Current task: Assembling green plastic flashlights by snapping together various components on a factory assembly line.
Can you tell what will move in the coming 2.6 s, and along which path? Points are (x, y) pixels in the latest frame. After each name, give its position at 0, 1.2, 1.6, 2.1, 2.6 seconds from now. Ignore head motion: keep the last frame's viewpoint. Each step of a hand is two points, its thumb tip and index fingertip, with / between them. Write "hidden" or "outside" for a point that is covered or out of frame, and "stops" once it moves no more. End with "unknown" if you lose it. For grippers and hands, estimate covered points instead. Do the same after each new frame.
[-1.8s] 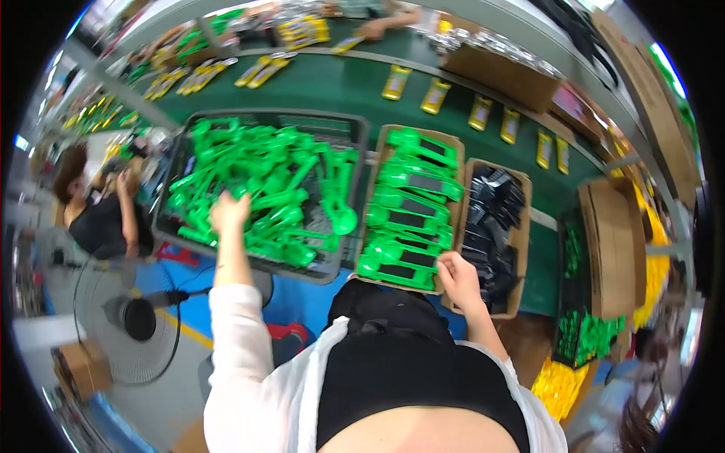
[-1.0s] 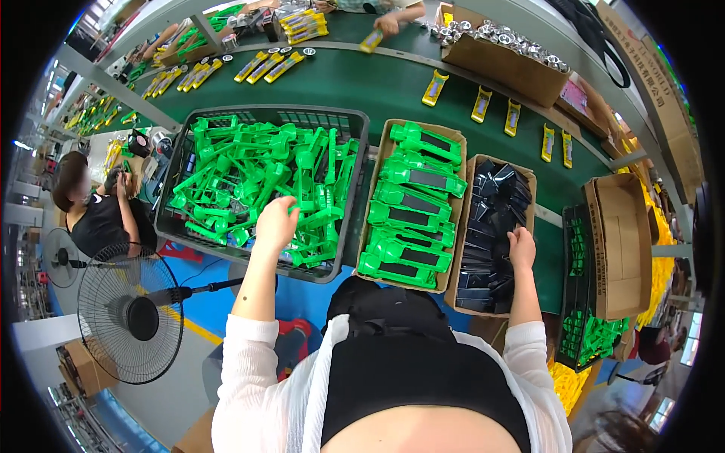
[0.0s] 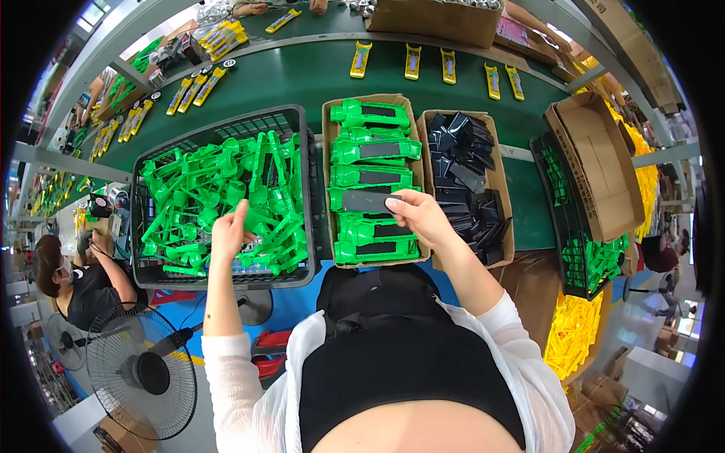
green plastic flashlight housing: hidden (352, 198) (359, 201) (361, 244) (366, 238)
black rectangular solar panel: (369, 202) (370, 219) (363, 225) (372, 241) (376, 235)
left hand: (249, 208)/(245, 223) (335, 230)/(348, 225) (338, 234)/(349, 225) (340, 240)/(345, 234) (345, 239)/(348, 233)
right hand: (389, 203)/(387, 203) (394, 225)/(390, 230) (378, 226)/(381, 231) (393, 235)/(411, 247) (392, 231)/(412, 234)

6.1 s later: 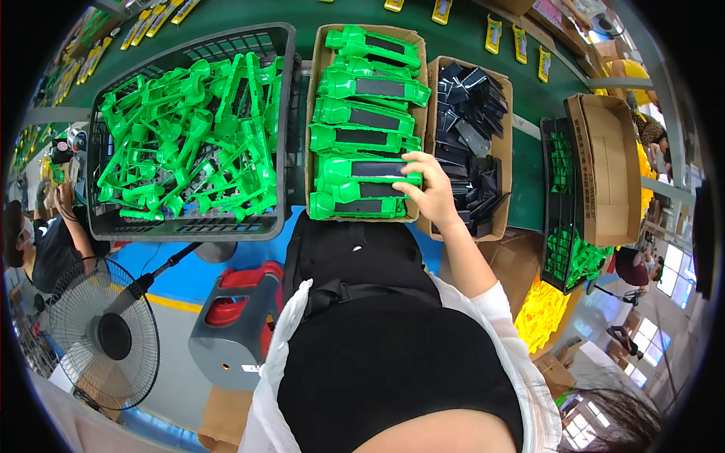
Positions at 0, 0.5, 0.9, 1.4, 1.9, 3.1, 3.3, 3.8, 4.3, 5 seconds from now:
green plastic flashlight housing: (368, 171) (383, 199) (379, 171) (373, 161) stops
black rectangular solar panel: (378, 169) (405, 203) (395, 187) (385, 171) stops
green plastic flashlight housing: hidden hidden hidden hidden (188, 119) (263, 121) (281, 127) (347, 189) (352, 185) (361, 175)
black rectangular solar panel: hidden hidden hidden hidden hidden (429, 140) (397, 162) (363, 186) (364, 182) (369, 172)
right hand: (399, 186)/(408, 173) (423, 228)/(447, 218) (415, 176)/(425, 170) (473, 173)/(477, 175) (465, 138)/(473, 137) (432, 156)/(432, 158) (410, 172)/(413, 179) (379, 185)/(394, 195) (383, 178)/(400, 184) (386, 169)/(425, 158)

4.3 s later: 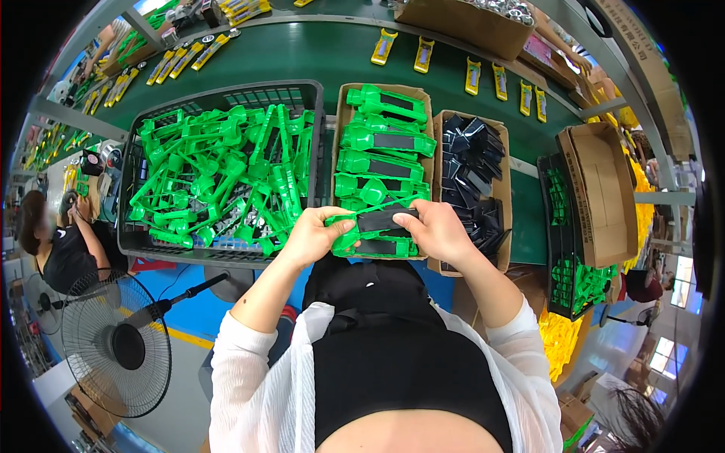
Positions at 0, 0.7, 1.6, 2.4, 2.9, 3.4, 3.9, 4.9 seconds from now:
green plastic flashlight housing: (373, 222) (376, 215) (389, 222) (389, 103) stops
black rectangular solar panel: (383, 220) (386, 212) (407, 218) (397, 101) (388, 100) stops
green plastic flashlight housing: hidden hidden hidden hidden hidden hidden (255, 158) (373, 214)
black rectangular solar panel: hidden hidden hidden hidden (472, 192) (471, 215) (477, 255) (417, 193)
left hand: (352, 223)/(356, 218) (358, 218)/(363, 212) (405, 224)/(393, 218) (374, 97)/(371, 94) (209, 166)/(196, 158) (253, 174)/(244, 181) (246, 147)/(241, 141) (341, 208)/(366, 206)
right hand: (398, 216)/(412, 222) (401, 210)/(433, 199) (398, 233)/(417, 204) (456, 200)/(462, 198) (468, 196)/(469, 208) (465, 221)/(466, 228) (469, 263)/(469, 269) (410, 207)/(415, 192)

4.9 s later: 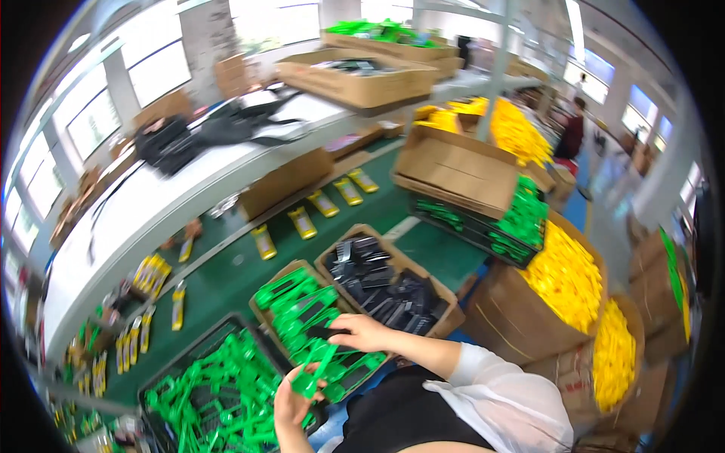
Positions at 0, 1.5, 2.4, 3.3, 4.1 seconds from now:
green plastic flashlight housing: (316, 366) (297, 368) (267, 367) (277, 365) (268, 363)
black rectangular solar panel: (327, 333) (322, 377) (320, 375) (324, 359) (316, 361)
left hand: (294, 378)/(309, 365) (304, 391)/(292, 379) (296, 384)/(279, 380) (283, 381)/(283, 378) (295, 372)/(280, 375)
right hand: (331, 344)/(328, 333) (325, 373)/(332, 380) (331, 364)/(338, 368) (336, 351)/(341, 355) (331, 360)/(333, 361)

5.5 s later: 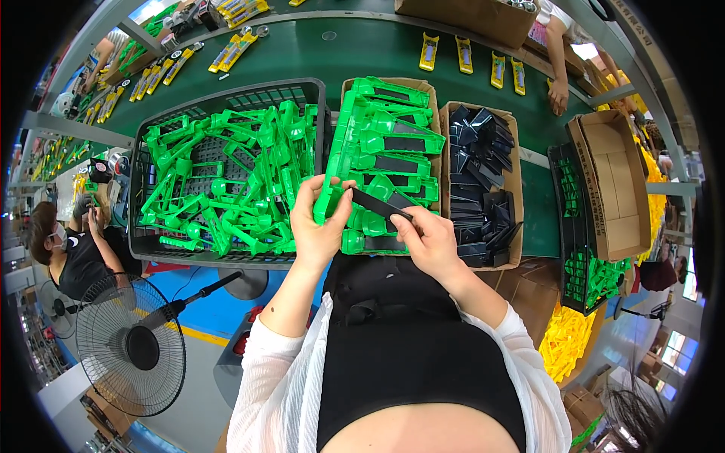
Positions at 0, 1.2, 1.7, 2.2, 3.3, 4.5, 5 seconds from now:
green plastic flashlight housing: (339, 156) (323, 161) (376, 225) (374, 227) (396, 221) (415, 140) (388, 117)
black rectangular solar panel: (381, 206) (401, 197) (391, 227) (388, 227) (398, 224) (426, 145) (396, 113)
left hand: (347, 193)/(334, 182) (314, 181)/(324, 177) (353, 220)/(360, 216) (349, 227)/(356, 221) (378, 227)/(367, 218) (411, 152)/(406, 125) (386, 125)/(371, 105)
right hand: (396, 220)/(399, 219) (422, 198)/(425, 211) (412, 223)/(429, 237) (411, 227)/(425, 241) (415, 221)/(427, 220) (464, 193)/(465, 187) (490, 172)/(489, 171)

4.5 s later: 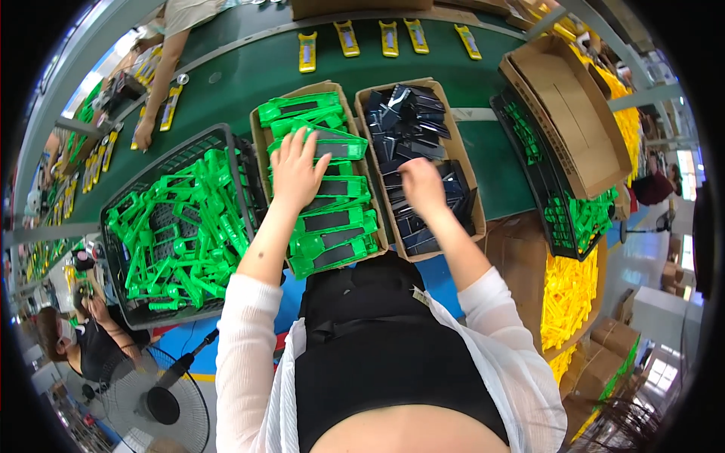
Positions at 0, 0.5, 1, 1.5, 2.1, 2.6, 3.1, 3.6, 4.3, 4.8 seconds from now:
green plastic flashlight housing: (323, 146) (293, 133) (301, 158) stops
black rectangular solar panel: (332, 148) (296, 127) (307, 152) stops
green plastic flashlight housing: hidden hidden hidden (195, 207) (241, 219) (301, 223) (318, 243) (324, 248) (345, 215) (359, 206)
black rectangular solar panel: hidden hidden (401, 165) (368, 189) (346, 200) (342, 238) (336, 236) (329, 245) (347, 218) (363, 206)
left hand: (327, 158)/(313, 133) (295, 141)/(277, 126) (216, 178)/(210, 180) (190, 223)/(185, 211) (248, 247)/(262, 237) (283, 247)/(287, 232) (297, 250)/(304, 240) (300, 256)/(304, 246) (342, 228)/(324, 230) (362, 206)/(341, 205)
right hand: (400, 177)/(400, 171) (425, 145)/(425, 144) (401, 175)/(401, 173) (371, 198)/(378, 195) (336, 209)/(335, 202) (357, 231)/(364, 238) (349, 231)/(365, 240) (345, 234)/(361, 222) (346, 223)/(368, 207) (354, 222)/(376, 186)

